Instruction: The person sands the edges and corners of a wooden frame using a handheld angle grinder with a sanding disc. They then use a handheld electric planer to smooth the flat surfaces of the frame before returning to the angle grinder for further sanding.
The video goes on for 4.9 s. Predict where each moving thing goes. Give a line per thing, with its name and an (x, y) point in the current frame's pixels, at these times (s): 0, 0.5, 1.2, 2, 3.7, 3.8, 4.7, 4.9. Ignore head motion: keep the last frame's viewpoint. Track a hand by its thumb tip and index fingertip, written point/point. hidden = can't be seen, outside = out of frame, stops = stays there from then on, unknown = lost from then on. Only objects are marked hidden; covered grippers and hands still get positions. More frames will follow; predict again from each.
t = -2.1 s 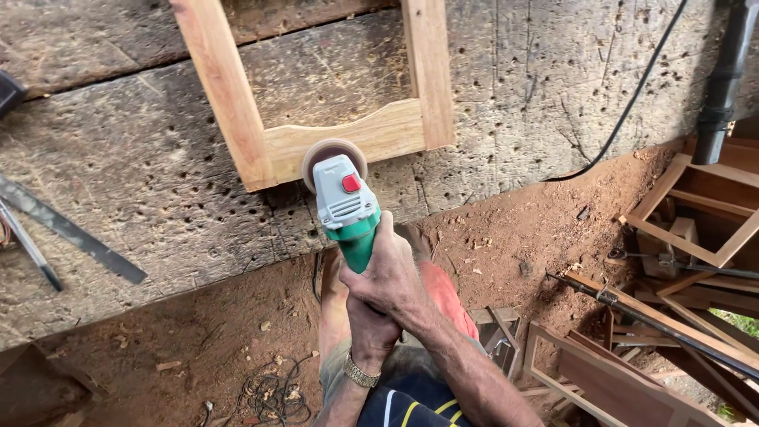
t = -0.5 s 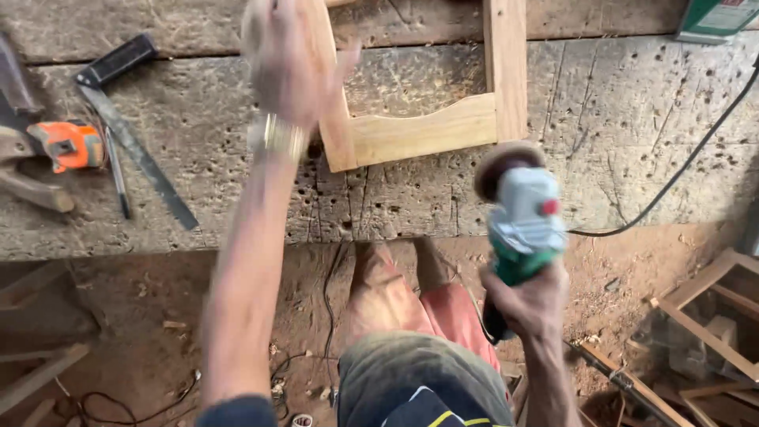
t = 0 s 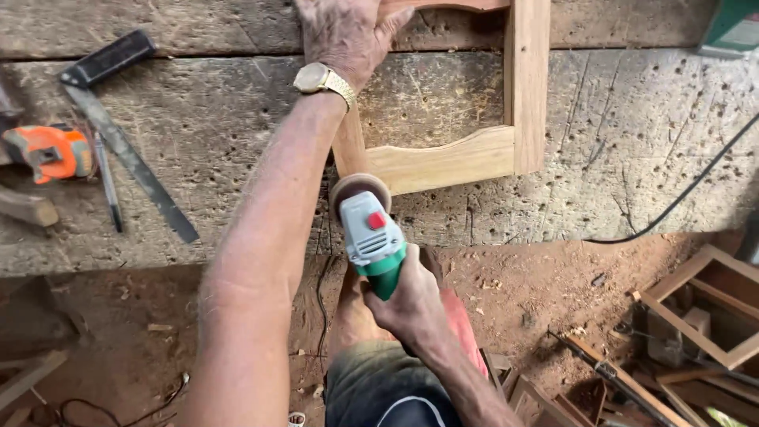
green and grey angle grinder with sanding disc: (376, 247) (401, 237) (494, 226) (476, 240) (374, 236) (378, 233) (501, 211) (462, 215)
wooden frame with curved inner edges: hidden hidden (441, 84) hidden (417, 91) (418, 88) (408, 95) (421, 88)
right hand: (364, 284)/(398, 254) (396, 269)/(424, 248) (477, 258)/(509, 238) (455, 271)/(491, 246) (375, 272)/(405, 247) (379, 270)/(409, 246) (477, 246)/(513, 219) (447, 248)/(481, 227)

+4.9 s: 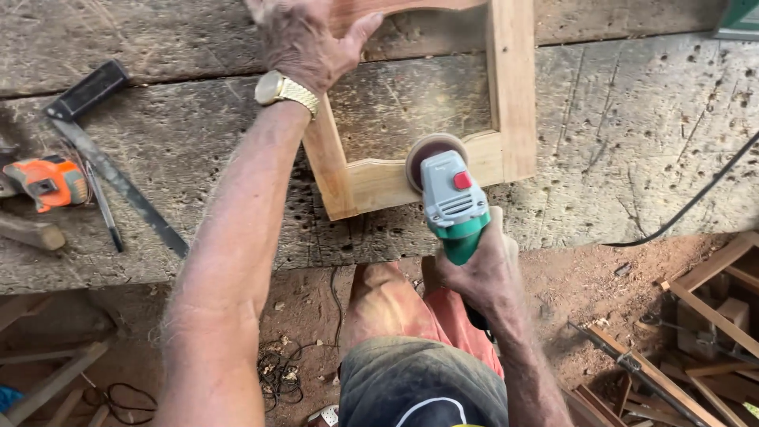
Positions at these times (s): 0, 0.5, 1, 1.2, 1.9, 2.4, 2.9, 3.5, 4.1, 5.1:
green and grey angle grinder with sanding disc: (457, 211) (386, 226) (362, 228) (382, 224) (490, 208) (566, 269) (540, 307) (355, 297) (399, 272) (474, 263)
wooden frame with curved inner edges: (412, 81) (406, 83) (407, 80) (408, 85) (405, 93) (391, 88) (389, 114) (398, 130) (396, 120) (396, 131)
left hand: (378, 21)/(338, 2) (380, 19)/(338, 6) (379, 22)/(341, 7) (375, 25)/outside (355, 38)/outside (359, 26)/outside (345, 146)/(280, 117) (343, 71)/(327, 15) (326, 76)/(322, 11) (332, 89)/(321, 72)
right hand: (441, 246)/(476, 223) (384, 261)/(412, 232) (364, 263)/(388, 238) (385, 259)/(410, 232) (476, 245)/(508, 215) (514, 288)/(561, 259) (485, 323)/(540, 293) (354, 330)/(382, 304) (391, 309)/(420, 287) (458, 291)/(493, 262)

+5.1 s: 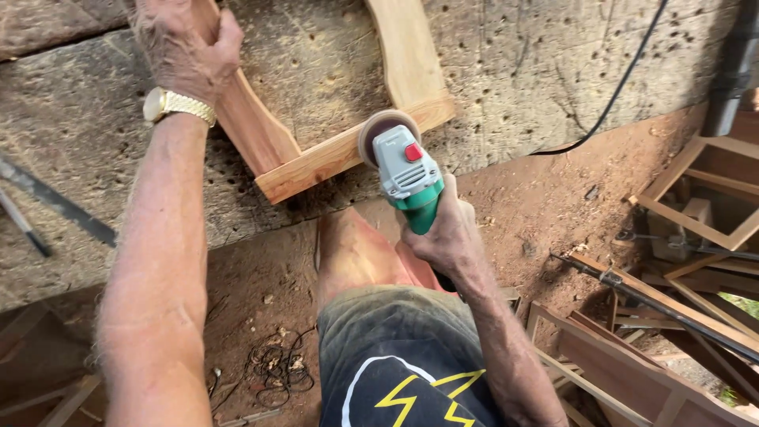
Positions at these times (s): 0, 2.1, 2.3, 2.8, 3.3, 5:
green and grey angle grinder with sanding disc: (413, 183) (303, 224) (321, 211) (413, 181) (473, 144) (375, 181)
wooden frame with curved inner edges: (311, 62) hidden (319, 44) (309, 50) (298, 52) hidden
right hand: (401, 214)/(432, 178) (318, 259)/(331, 227) (338, 247)/(353, 216) (411, 221)/(435, 188) (457, 186)/(490, 153) (375, 219)/(398, 180)

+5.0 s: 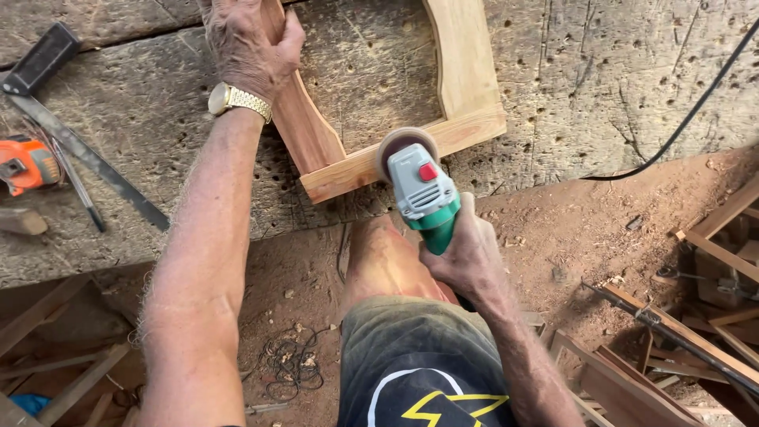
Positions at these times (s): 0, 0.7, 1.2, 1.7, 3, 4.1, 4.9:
green and grey angle grinder with sanding disc: (428, 202) (376, 272) (610, 311) (443, 223) (373, 199) (539, 236) (395, 223)
wooden frame with curved inner edges: hidden (356, 59) (356, 63) (362, 64) (367, 55) (362, 79) (375, 70)
right hand: (424, 239)/(451, 203) (401, 312)/(411, 268) (561, 335)/(622, 320) (430, 269)/(460, 223) (371, 242)/(394, 208) (503, 273)/(547, 235) (406, 259)/(422, 229)

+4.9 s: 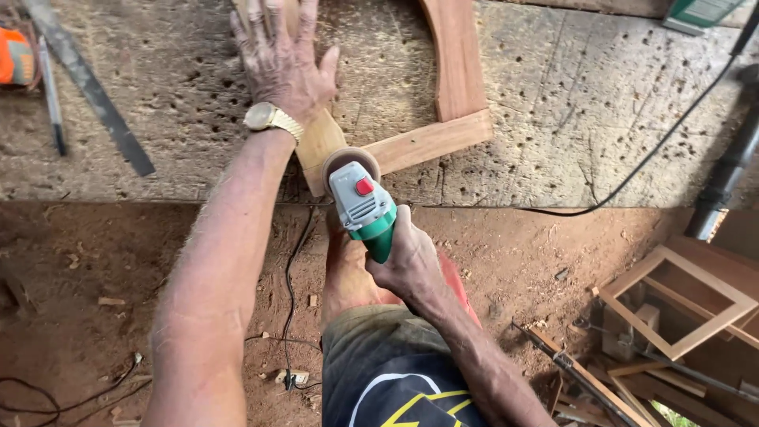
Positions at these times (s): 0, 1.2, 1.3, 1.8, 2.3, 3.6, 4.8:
green and grey angle grinder with sanding disc: (366, 212) (513, 168) (511, 169) (416, 196) (348, 227) (451, 197) (414, 203)
left hand: (339, 50)/outside (340, 70)/outside (333, 70)/outside (338, 47)/outside (339, 49)/outside (337, 67)/outside (335, 44)/outside
right hand: (371, 251)/(393, 223) (490, 207)/(526, 168) (487, 209)/(521, 172) (409, 238)/(436, 204) (354, 263)/(373, 231) (443, 229)/(472, 207) (412, 240)/(437, 213)

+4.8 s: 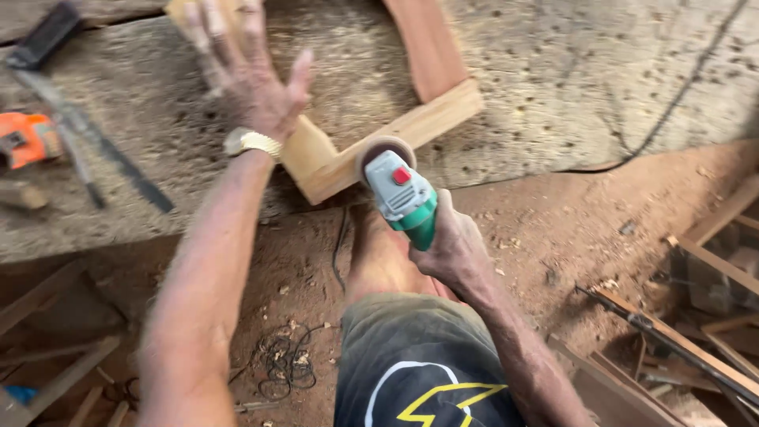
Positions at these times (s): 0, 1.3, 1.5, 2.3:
green and grey angle grinder with sanding disc: (407, 202) (364, 217) (382, 202) (521, 134)
wooden frame with curved inner edges: (338, 59) (330, 50) (321, 49) (315, 42)
left hand: (298, 64)/(247, 1) (262, 50)/outside (252, 54)/outside (259, 56)/outside
right hand: (412, 239)/(432, 207) (381, 257)/(396, 224) (401, 242)/(417, 213) (503, 194)/(541, 158)

